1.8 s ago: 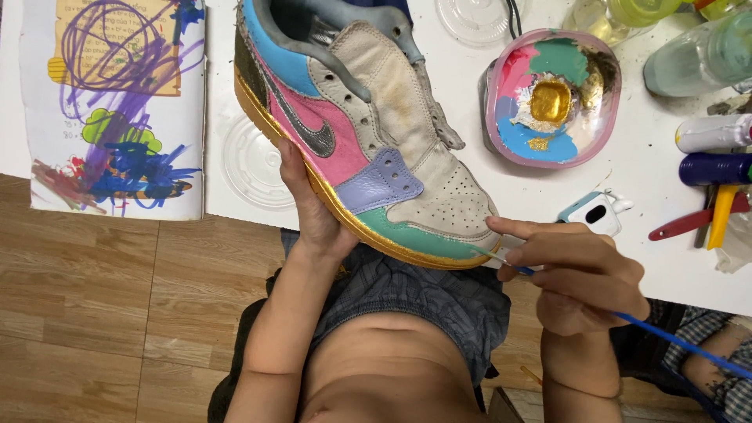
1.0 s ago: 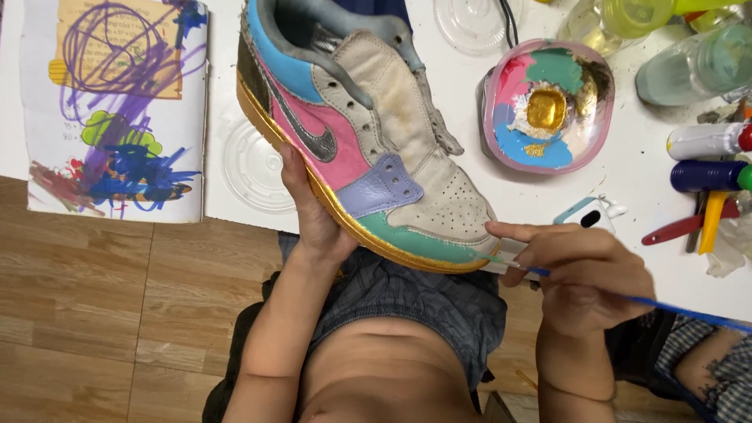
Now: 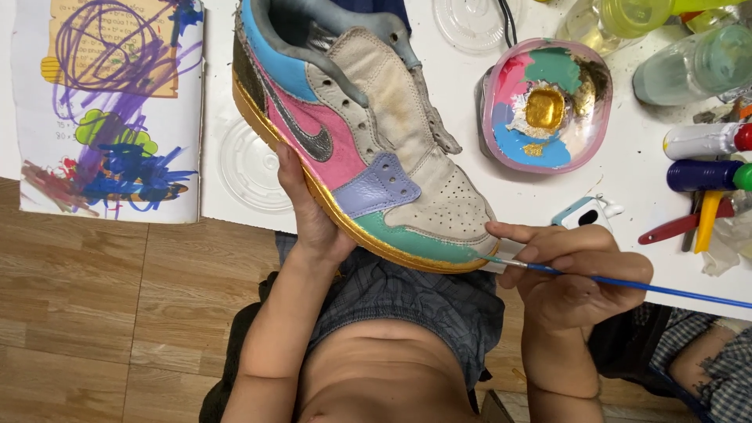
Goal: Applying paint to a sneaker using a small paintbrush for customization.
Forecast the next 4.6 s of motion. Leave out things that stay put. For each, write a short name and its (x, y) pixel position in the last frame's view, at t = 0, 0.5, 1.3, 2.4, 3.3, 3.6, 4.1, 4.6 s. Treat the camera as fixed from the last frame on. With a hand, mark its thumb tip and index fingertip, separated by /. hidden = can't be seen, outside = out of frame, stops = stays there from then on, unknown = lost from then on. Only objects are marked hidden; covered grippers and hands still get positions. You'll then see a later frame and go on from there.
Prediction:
thin blue paintbrush: (629, 284) (625, 308) (625, 252) (600, 233) (575, 247) (599, 257) (608, 264) (633, 274)
left hand: (280, 150)/(326, 99) (280, 153)/(332, 100) (279, 151)/(328, 98) (278, 151)/(327, 100) (260, 135)/(325, 96) (273, 150)/(321, 98) stops
right hand: (586, 288)/(577, 266) (557, 297)/(532, 280) (571, 248)/(558, 246) (567, 236)/(547, 233) (546, 256)/(542, 248) (569, 267)/(570, 255) (566, 272)/(556, 258) (590, 274)/(585, 263)

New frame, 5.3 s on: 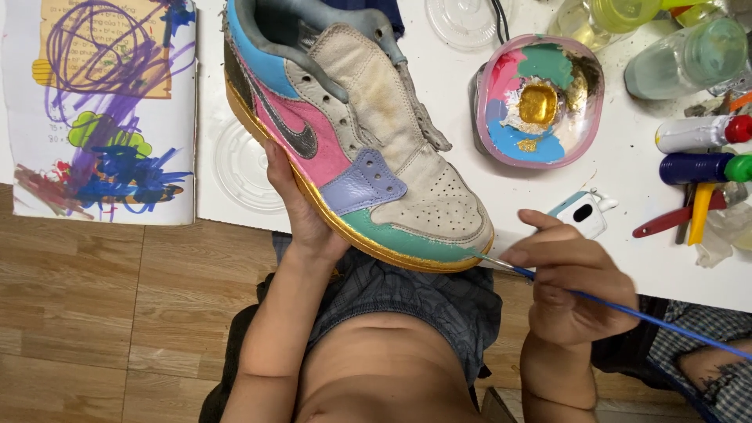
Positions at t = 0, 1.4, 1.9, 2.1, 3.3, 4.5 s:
thin blue paintbrush: (623, 309) (628, 329) (644, 308) (712, 211) (701, 107) (622, 264)
right hand: (560, 292)/(544, 283) (557, 301)/(539, 291) (572, 282)/(565, 269) (667, 191)/(687, 186) (681, 87)/(679, 94) (576, 267)/(553, 255)

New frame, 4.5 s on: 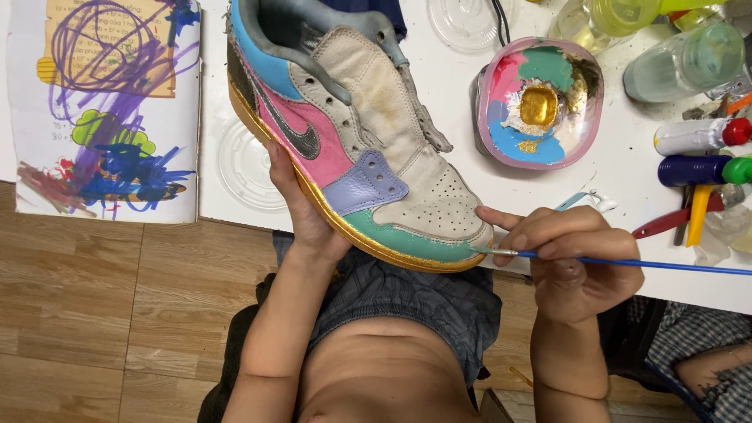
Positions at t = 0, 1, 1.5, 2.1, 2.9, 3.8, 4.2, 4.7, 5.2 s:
thin blue paintbrush: (620, 262) (615, 273) (615, 282) (612, 279) (615, 277) (621, 263) (622, 257) (625, 269) (705, 175)
right hand: (575, 265)/(553, 254) (578, 280)/(557, 263) (568, 282)/(539, 271) (566, 276)/(536, 267) (572, 277)/(543, 273) (573, 271)/(546, 264) (584, 262)/(563, 248) (569, 273)/(538, 263) (660, 158)/(662, 156)

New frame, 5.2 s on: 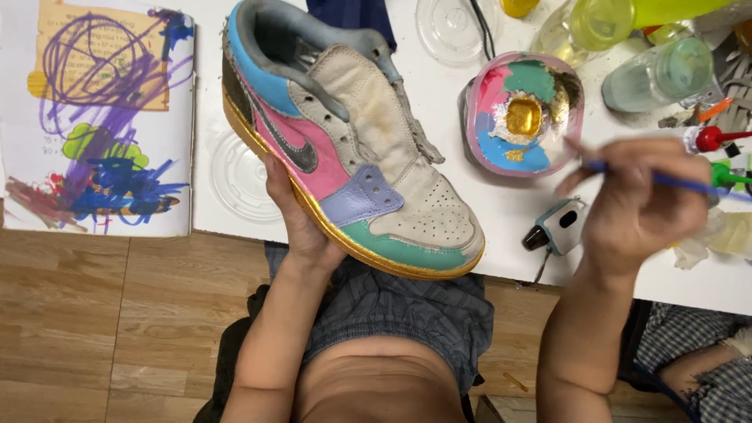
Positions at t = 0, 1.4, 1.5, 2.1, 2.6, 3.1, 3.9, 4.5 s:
thin blue paintbrush: (676, 182) (640, 202) (613, 261) (590, 279) (586, 284) (590, 277) (588, 287) (589, 290)
right hand: (635, 166)/(636, 165) (628, 192)/(627, 194) (587, 257)/(561, 255) (544, 279)/(521, 276) (545, 285)/(517, 273) (552, 280)/(528, 272) (538, 284)/(519, 276) (542, 288)/(524, 281)

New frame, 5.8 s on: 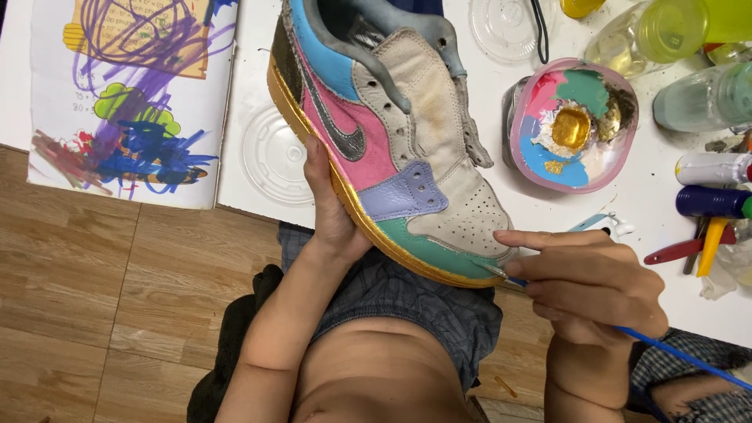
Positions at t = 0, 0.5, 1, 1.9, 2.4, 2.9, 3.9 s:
thin blue paintbrush: (620, 328) (617, 328) (615, 329) (623, 326) (632, 321) (715, 250) (720, 121)
right hand: (560, 309)/(537, 303) (555, 312)/(536, 307) (540, 292)/(529, 303) (566, 309)/(538, 304) (576, 312)/(544, 293) (699, 245)/(700, 244) (653, 98)/(646, 105)

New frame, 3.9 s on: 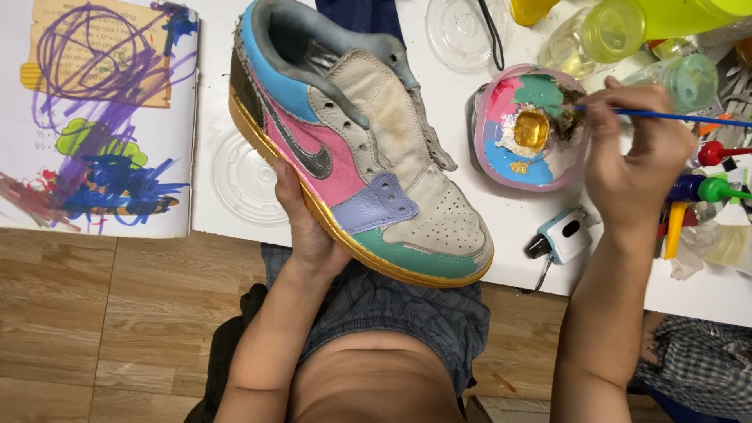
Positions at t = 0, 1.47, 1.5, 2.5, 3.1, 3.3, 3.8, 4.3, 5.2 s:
thin blue paintbrush: (658, 115) (574, 305) (576, 303) (587, 295) (572, 318) (581, 311) (570, 317) (573, 307) (576, 295)
right hand: (598, 98)/(593, 104) (514, 291)/(493, 282) (517, 290)/(495, 282) (525, 283)/(504, 279) (490, 289)/(474, 286) (515, 298)/(496, 287) (490, 288)/(478, 287) (507, 292)/(489, 281) (511, 287)/(494, 273)

